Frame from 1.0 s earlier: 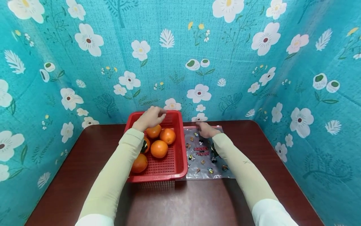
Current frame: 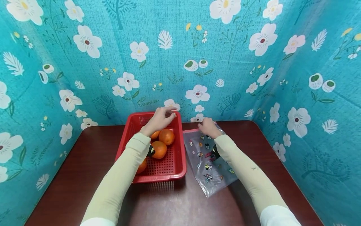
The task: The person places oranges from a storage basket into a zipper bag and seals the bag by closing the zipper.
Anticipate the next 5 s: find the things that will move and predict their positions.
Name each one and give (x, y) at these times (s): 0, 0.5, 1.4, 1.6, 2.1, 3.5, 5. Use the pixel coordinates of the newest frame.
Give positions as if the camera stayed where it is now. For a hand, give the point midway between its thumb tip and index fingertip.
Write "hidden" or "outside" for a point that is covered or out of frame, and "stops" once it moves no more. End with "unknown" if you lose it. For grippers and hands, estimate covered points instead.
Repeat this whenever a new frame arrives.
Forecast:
clear printed zipper bag: (210, 158) (216, 157) (214, 149) (211, 146) (205, 142) (194, 134) (204, 139)
left hand: (180, 112) (187, 120) (199, 126) (198, 127) (195, 125) (193, 122) (175, 131)
right hand: (203, 127) (207, 128) (203, 118) (201, 115) (200, 112) (201, 124) (224, 119)

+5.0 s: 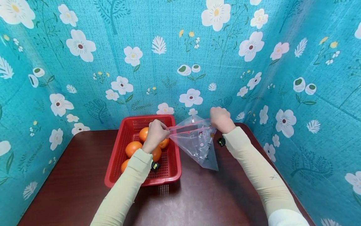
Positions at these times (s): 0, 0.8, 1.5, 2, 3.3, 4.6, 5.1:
clear printed zipper bag: (197, 141) (200, 144) (201, 144) (199, 144) (202, 145) stops
left hand: (169, 134) (178, 132) (181, 130) (175, 129) (161, 143) (159, 152) (159, 153)
right hand: (217, 121) (210, 121) (208, 122) (206, 123) stops

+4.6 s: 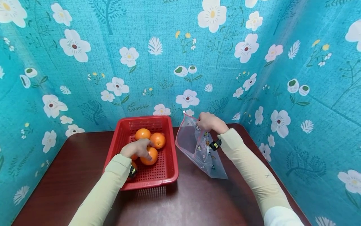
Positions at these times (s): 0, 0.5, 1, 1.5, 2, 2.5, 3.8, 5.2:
orange: (149, 156) (149, 157) (150, 158) (153, 157) (156, 151) (156, 146) (165, 135) (176, 134)
left hand: (156, 153) (156, 155) (157, 156) (158, 156) (161, 151) (162, 148) (170, 137) (180, 135)

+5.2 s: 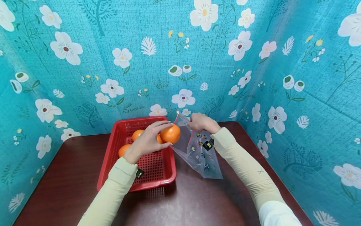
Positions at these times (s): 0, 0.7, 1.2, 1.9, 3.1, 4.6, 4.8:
orange: (170, 134) (172, 134) (173, 136) (174, 138) (191, 146) (199, 149) (200, 149)
left hand: (175, 135) (177, 136) (179, 138) (180, 139) (179, 140) (142, 156) (139, 158)

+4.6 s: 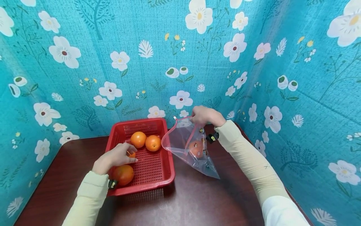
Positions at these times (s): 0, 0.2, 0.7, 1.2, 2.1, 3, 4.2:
orange: (124, 175) (124, 175) (124, 175) (125, 176) (131, 171) (137, 163) (141, 155)
left hand: (140, 157) (137, 159) (130, 166) (131, 171) (138, 171) (145, 164) (148, 155)

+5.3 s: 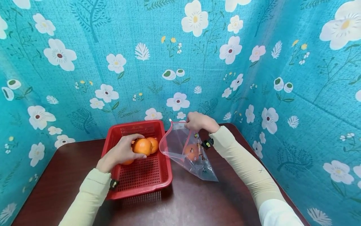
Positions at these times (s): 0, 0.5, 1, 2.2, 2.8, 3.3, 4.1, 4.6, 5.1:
orange: (142, 148) (147, 143) (152, 141) (161, 141) (162, 142) (164, 142) (166, 142) (166, 142) (179, 148)
left hand: (149, 147) (153, 143) (157, 142) (167, 143) stops

